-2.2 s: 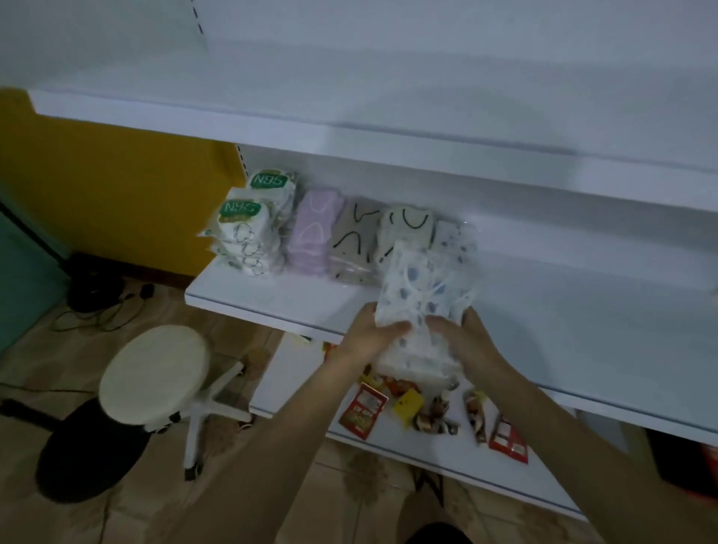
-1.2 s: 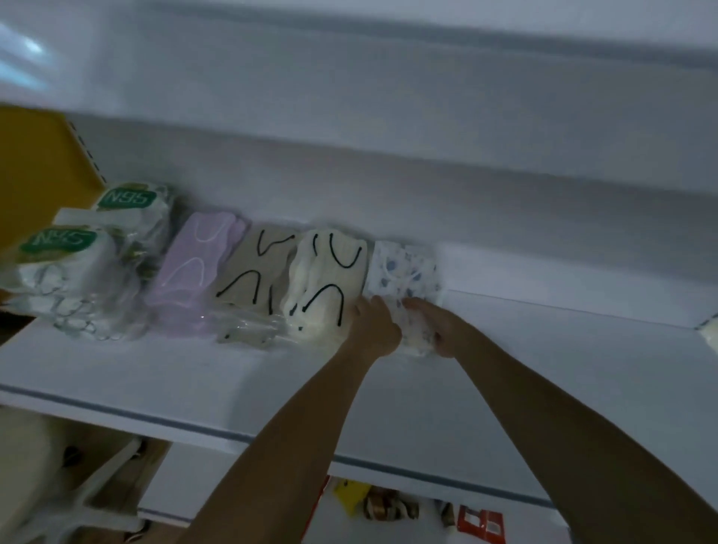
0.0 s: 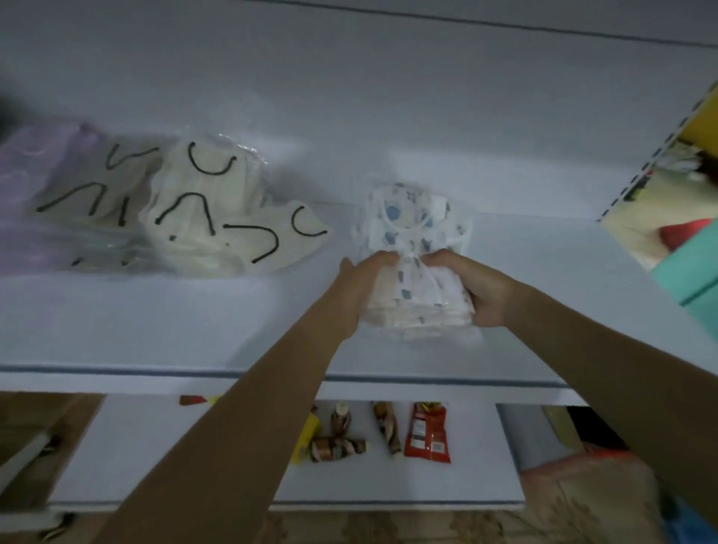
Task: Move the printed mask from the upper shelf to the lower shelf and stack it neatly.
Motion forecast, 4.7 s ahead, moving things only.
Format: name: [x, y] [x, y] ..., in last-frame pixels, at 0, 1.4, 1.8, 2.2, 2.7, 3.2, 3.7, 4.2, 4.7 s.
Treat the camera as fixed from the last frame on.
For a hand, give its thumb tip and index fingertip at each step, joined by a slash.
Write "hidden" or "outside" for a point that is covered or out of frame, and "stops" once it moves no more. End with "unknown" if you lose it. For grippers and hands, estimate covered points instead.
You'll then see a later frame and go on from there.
stack of blue-printed white masks: [415, 260] [473, 298] [478, 299] [478, 289] [487, 292] [479, 285] [553, 246] [567, 242] [579, 223]
left hand: [406, 249]/[373, 258] [440, 306]/[473, 203] [438, 302]/[462, 239] [448, 293]/[460, 230] [458, 301]/[447, 215] [470, 295]/[414, 228] [533, 266]/[482, 181] [546, 254]/[497, 199] [564, 235]/[504, 175]
right hand: [422, 262]/[404, 274] [491, 311]/[471, 229] [505, 317]/[506, 227] [515, 299]/[521, 230] [526, 302]/[542, 232] [517, 290]/[538, 244] [589, 248]/[588, 234] [595, 253]/[591, 233] [599, 241]/[595, 213]

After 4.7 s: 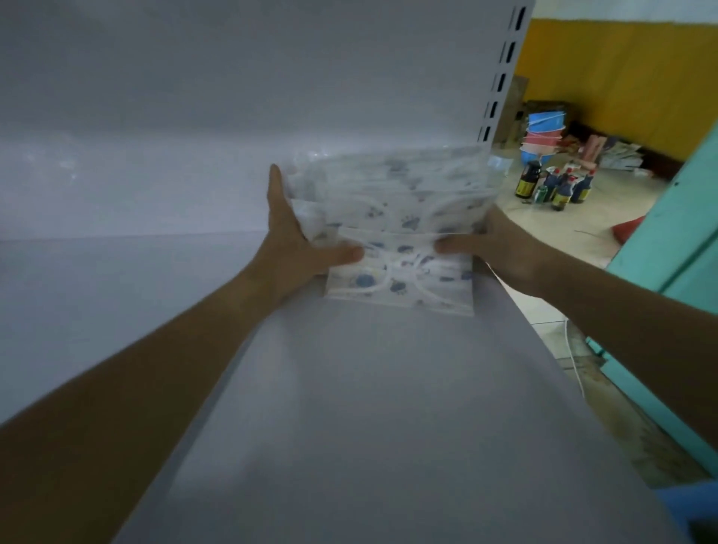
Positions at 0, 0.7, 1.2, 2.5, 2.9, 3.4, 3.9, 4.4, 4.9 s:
stack of blue-printed white masks: [398, 230] [396, 235] [394, 238] [396, 224] [393, 221] [400, 218] [392, 223] [395, 230] [401, 246]
left hand: [364, 252]/[275, 168] [385, 244]/[351, 172] [373, 237]/[348, 167] [359, 270]/[284, 168] [359, 251]/[281, 163] [382, 254]/[301, 170] [379, 227]/[315, 176] [391, 237]/[309, 192] [333, 182]/[276, 196]
right hand: [432, 254]/[429, 211] [434, 187]/[445, 146] [417, 166]/[427, 127] [412, 274]/[491, 184] [423, 244]/[443, 193] [438, 206]/[430, 193] [427, 189]/[418, 195] [426, 192]/[426, 204] [473, 144]/[468, 171]

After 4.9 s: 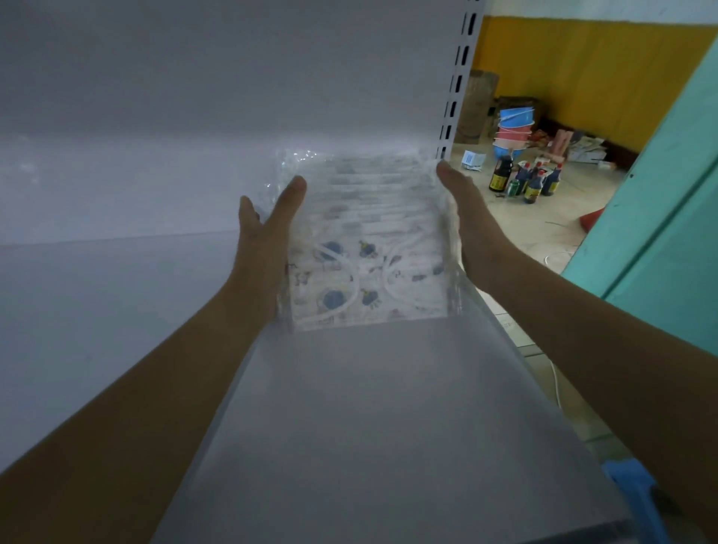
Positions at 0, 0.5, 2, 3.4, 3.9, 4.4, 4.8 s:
stack of blue-printed white masks: [370, 241] [376, 249] [380, 274] [398, 303] [398, 308] [407, 319] [408, 324]
left hand: [301, 182]/[248, 196] [290, 165]/[324, 192] [320, 202]/[269, 171] [307, 176]/[331, 184] [314, 207]/[319, 198] [365, 201]/[336, 146] [368, 222]/[337, 179]
right hand: [430, 144]/[432, 168] [421, 177]/[397, 197] [433, 168]/[414, 193] [416, 178]/[413, 204] [425, 178]/[424, 198] [388, 201]/[398, 154] [394, 206]/[397, 164]

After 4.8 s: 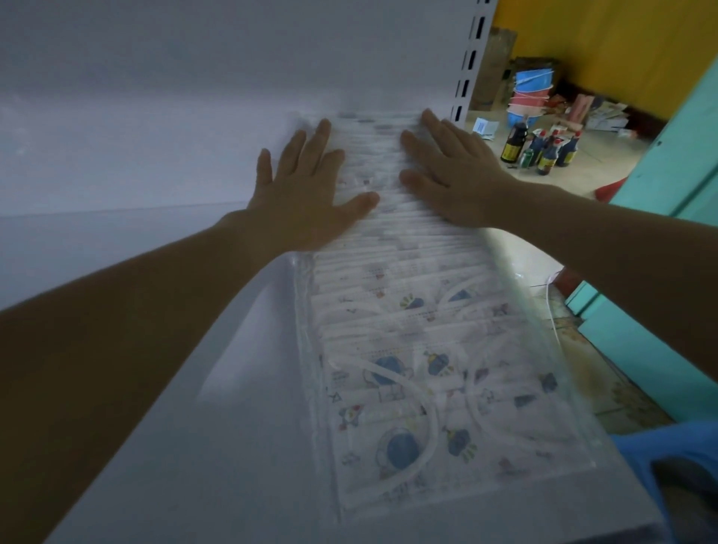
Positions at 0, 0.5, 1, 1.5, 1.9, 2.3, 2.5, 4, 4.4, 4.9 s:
stack of blue-printed white masks: [415, 303] [417, 308] [416, 308] [418, 316] [416, 324] [425, 317] [429, 321] [435, 294] [441, 302] [426, 309]
left hand: [373, 191]/[339, 144] [375, 181]/[338, 124] [313, 178]/[298, 154] [348, 182]/[326, 155] [315, 167]/[283, 159] [333, 198]/[336, 206] [347, 206]/[307, 210] [394, 311]/[301, 264] [339, 214]/[286, 215] [327, 195]/[309, 209]
right hand: [403, 174]/[406, 126] [400, 170]/[405, 123] [425, 171]/[437, 146] [435, 173]/[445, 152] [453, 156]/[460, 144] [491, 193]/[442, 216] [508, 199]/[456, 220] [526, 292]/[542, 245] [507, 196]/[496, 210] [467, 195]/[465, 201]

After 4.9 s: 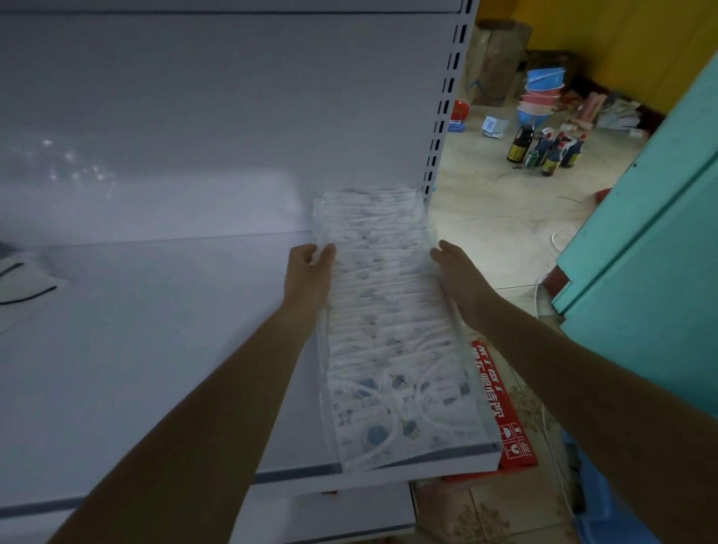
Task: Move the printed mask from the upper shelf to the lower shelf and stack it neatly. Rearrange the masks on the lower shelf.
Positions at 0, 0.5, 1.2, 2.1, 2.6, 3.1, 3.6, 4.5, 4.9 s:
stack of blue-printed white masks: [390, 323] [389, 327] [388, 328] [271, 359] stops
stack of cream masks with black loops: hidden hidden hidden outside outside outside outside outside [77, 376]
single cream mask pack with black loops: [22, 289] [22, 289] [22, 289] [22, 289] [28, 280] outside hidden hidden hidden
left hand: [333, 243]/[321, 248] [329, 253]/[314, 241] [318, 220]/[300, 226] outside outside outside outside [32, 331]/outside [93, 370]/[38, 255]
right hand: [426, 246]/[431, 243] [418, 239]/[423, 246] [432, 220]/[442, 220] outside outside/[5, 280] outside outside [66, 311]/[71, 255] [138, 372]/[120, 304]

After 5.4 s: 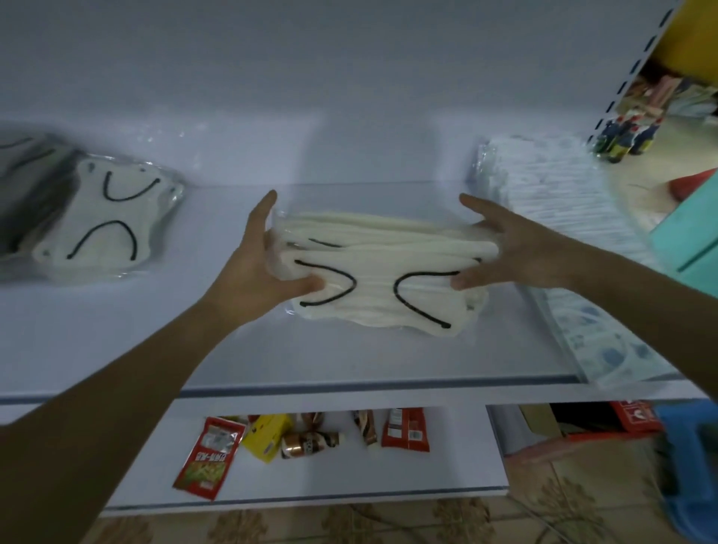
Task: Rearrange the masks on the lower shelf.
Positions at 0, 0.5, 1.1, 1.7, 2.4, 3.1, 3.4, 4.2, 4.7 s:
stack of cream masks with black loops: [379, 273] [375, 261] [362, 248] [365, 242] [373, 253] [367, 252] [374, 255] [382, 258] [375, 247]
left hand: [318, 283]/[280, 194] [328, 290]/[275, 212] [317, 297]/[247, 210] [308, 270]/[255, 204] [297, 188]/[284, 216] [317, 268]/[272, 276] [315, 267]/[276, 276] [312, 286]/[288, 280] [307, 287]/[295, 245]
right hand: [453, 288]/[448, 194] [425, 246]/[438, 237] [437, 226]/[456, 214] [450, 217]/[458, 224] [479, 207]/[474, 236] [441, 225]/[441, 226] [422, 313]/[445, 224] [444, 293]/[451, 275] [437, 294]/[440, 241]

